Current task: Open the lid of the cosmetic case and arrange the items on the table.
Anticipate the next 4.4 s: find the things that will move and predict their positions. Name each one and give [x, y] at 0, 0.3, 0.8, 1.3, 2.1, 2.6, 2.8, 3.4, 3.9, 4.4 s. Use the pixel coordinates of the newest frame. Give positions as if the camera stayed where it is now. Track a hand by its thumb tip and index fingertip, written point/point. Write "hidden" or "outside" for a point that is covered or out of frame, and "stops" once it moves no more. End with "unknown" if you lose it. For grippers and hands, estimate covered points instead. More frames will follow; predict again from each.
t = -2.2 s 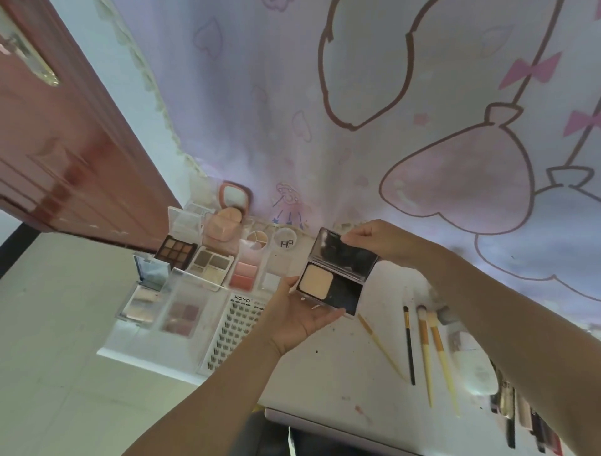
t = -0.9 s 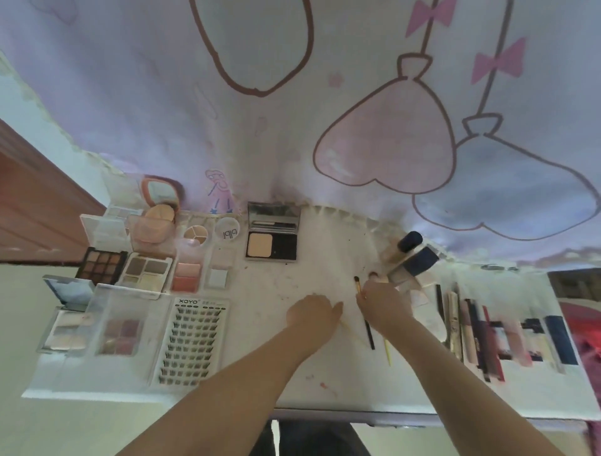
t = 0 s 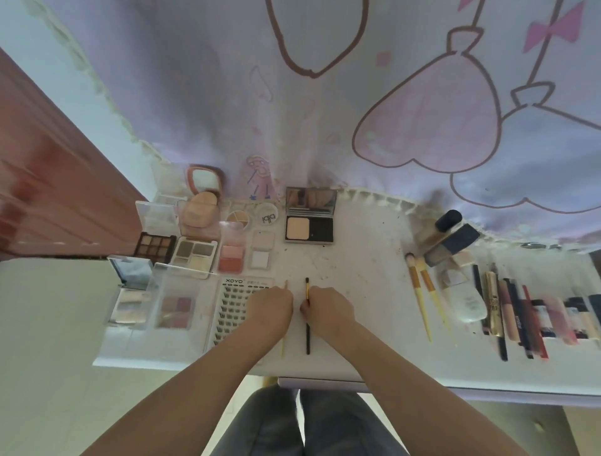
thin yellow brush: [285, 320] [294, 306] stops
yellow brush with dark angled bristles: [418, 295] [418, 295] [406, 286] [320, 299] [311, 319] stops
yellow brush with pale fluffy bristles: [433, 292] [433, 292] [434, 294] [342, 306] [337, 323] stops
square glass foundation bottle: [439, 253] [439, 253] [439, 253] [439, 253] [442, 251] [407, 261] [382, 258] [291, 250] [294, 248] hidden
square black bottle cap: [460, 239] [460, 239] [460, 239] [460, 239] [461, 235] [427, 238] [403, 231] [357, 247] [320, 253] [320, 258]
left hand: [274, 299]/[277, 303] [361, 276]/[347, 281] [395, 279]/[390, 288] [315, 302]/[307, 313] [443, 265]/[426, 244] [415, 268]/[404, 266] [388, 267]/[380, 267] [300, 255]/[295, 242] [304, 251]/[295, 236] [352, 227]/[333, 192]
right hand: [309, 296]/[312, 303] [395, 274]/[399, 280] [421, 279]/[421, 285] [335, 297]/[340, 297] [457, 227]/[468, 223] [413, 240]/[432, 246] [384, 232]/[404, 245] [357, 239]/[357, 250] [314, 261]/[317, 246] [379, 235]/[378, 218]

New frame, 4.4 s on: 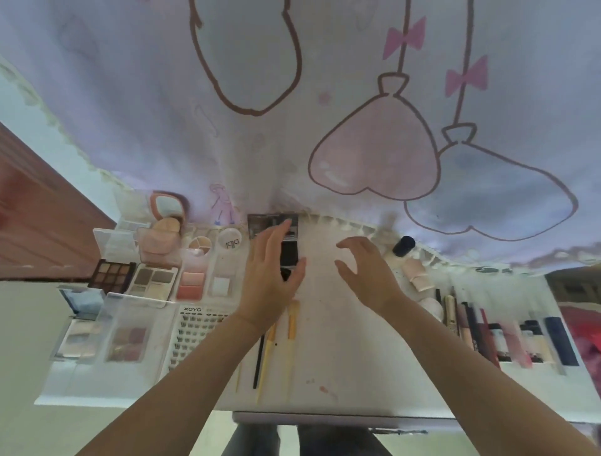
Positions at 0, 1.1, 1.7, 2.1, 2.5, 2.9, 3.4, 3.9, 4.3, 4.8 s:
round beige foundation bottle: [392, 258] [345, 271] [317, 277] [325, 273] [313, 270] [310, 268] [301, 269] [318, 257] [318, 226] [317, 234]
black cap with applicator wand: [404, 246] [372, 247] [351, 259] [359, 256] [372, 238] [383, 232] [399, 224] [372, 261] [344, 239] [337, 239]
left hand: [303, 256]/[284, 221] [348, 264]/[355, 270] [328, 275]/[327, 268] [333, 269]/[333, 259] [323, 267]/[323, 256] [319, 266]/[316, 254] [310, 266]/[309, 255] [328, 266]/[323, 246] [326, 233]/[315, 218] [322, 238]/[312, 228]
right hand: [336, 261]/[336, 244] [376, 251]/[359, 243] [342, 236]/[349, 263] [353, 235]/[355, 254] [372, 237]/[360, 232] [382, 231]/[371, 226] [398, 222]/[391, 217] [370, 268]/[363, 256] [340, 247]/[340, 236] [335, 246]/[337, 235]

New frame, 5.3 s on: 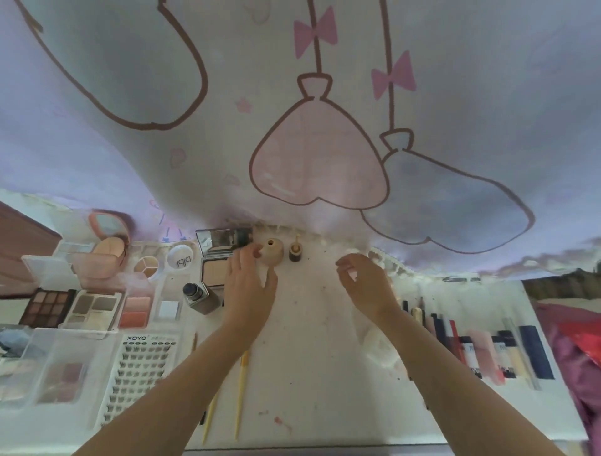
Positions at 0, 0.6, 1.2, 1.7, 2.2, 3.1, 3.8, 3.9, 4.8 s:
peach squeeze tube: [378, 281] [377, 281] [303, 318] [300, 315] [292, 325] [280, 288] [276, 301] stops
small peach tube cap: hidden hidden [318, 306] [317, 310] [315, 314] [304, 282] stops
white oval bottle: [379, 347] [379, 347] [379, 347] [379, 347] [379, 347] [379, 347] [391, 336] [390, 338] [300, 365]
left hand: [268, 270]/[258, 248] [368, 277]/[374, 264] [309, 327]/[297, 318] [311, 333]/[297, 295] [299, 339]/[311, 324] [282, 297]/[273, 284] [394, 340]/[372, 313] [398, 345]/[373, 316] [312, 368]/[296, 349]
right hand: [341, 268]/[337, 261] [378, 283]/[383, 273] [314, 299]/[322, 313] [306, 284]/[321, 309] [305, 295]/[304, 304] [305, 273]/[309, 270] [393, 306]/[386, 302] [391, 312]/[389, 307] [310, 328]/[318, 350]

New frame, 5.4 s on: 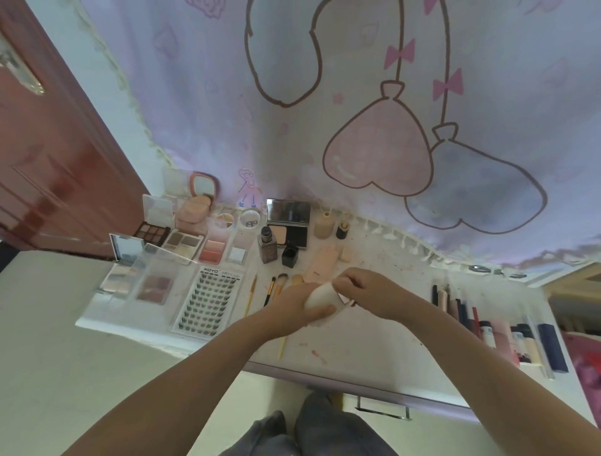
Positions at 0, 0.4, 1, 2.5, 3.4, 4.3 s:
white oval bottle: [322, 301] [316, 317] [309, 305] [310, 290] stops
shiny clear bottle cap: [344, 293] [342, 292] [369, 286] [328, 297] stops
black eyeliner pen: [435, 295] [435, 295] [435, 295] [435, 295] [430, 281] [369, 313]
slim black eyeliner cap: hidden hidden hidden [435, 292] [406, 281] [374, 288]
left hand: [334, 305]/[332, 294] [326, 306]/[332, 317] [318, 303]/[320, 299] [420, 304]/[418, 306] [395, 292]/[392, 296] [335, 324]/[340, 323]
right hand: [333, 280]/[336, 291] [338, 298]/[329, 282] [364, 280]/[362, 272] [445, 276]/[437, 276] [394, 272]/[404, 289] [385, 288]/[374, 288]

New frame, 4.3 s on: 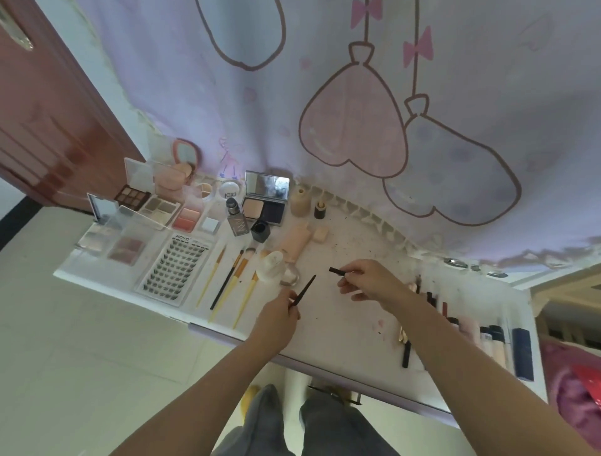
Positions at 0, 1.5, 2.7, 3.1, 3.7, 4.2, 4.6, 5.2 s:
slim black eyeliner cap: [337, 272] [310, 286] stops
gold mascara tube: [403, 332] [403, 332] [346, 281] [343, 286] [341, 297] [337, 306] [319, 293] [323, 288]
mascara wand with gold handle: hidden hidden [371, 275] [368, 282] [372, 293] [388, 302] [386, 277] [339, 296]
left hand: [293, 302]/[298, 302] [401, 302]/[390, 299] [349, 279]/[347, 290] [347, 279]/[346, 296] [347, 293]/[345, 308] [339, 305]/[339, 314] [322, 290]/[322, 289] [327, 286]/[312, 280]
right hand: [348, 273]/[338, 271] [422, 271]/[420, 280] [357, 263]/[366, 280] [356, 269]/[364, 283] [361, 288]/[356, 284] [387, 296]/[383, 298] [387, 284]/[380, 282] [332, 301]/[340, 309]

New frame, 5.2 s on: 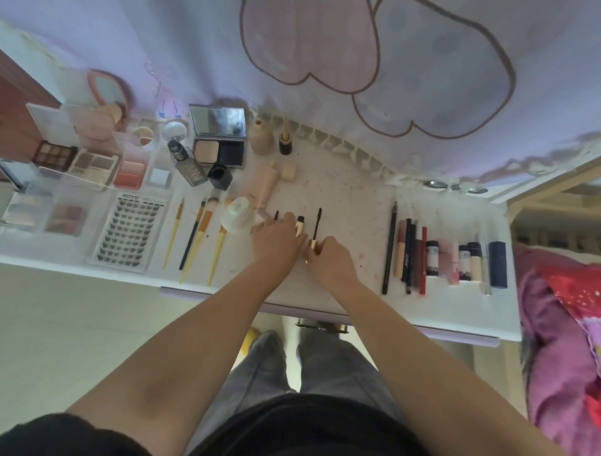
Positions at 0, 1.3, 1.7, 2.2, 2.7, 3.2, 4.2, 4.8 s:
long black eyebrow pencil: [390, 248] [355, 246] [312, 249] [315, 256] [313, 246] [310, 241] [309, 234] [309, 234]
slim peach concealer stick: [400, 250] [400, 250] [400, 250] [400, 250] [400, 250] [400, 250] [375, 217] [347, 234]
left hand: [303, 228]/[287, 223] [360, 220]/[352, 231] [328, 222]/[315, 237] [322, 234]/[315, 248] [316, 225]/[306, 228] [333, 210]/[319, 212] [370, 221]/[363, 231] [337, 235]/[338, 244]
right hand: [310, 243]/[320, 249] [367, 196]/[373, 205] [335, 204]/[333, 206] [350, 226]/[351, 226] [337, 230]/[346, 233] [353, 212]/[362, 220] [372, 200]/[376, 212] [348, 228]/[348, 228]

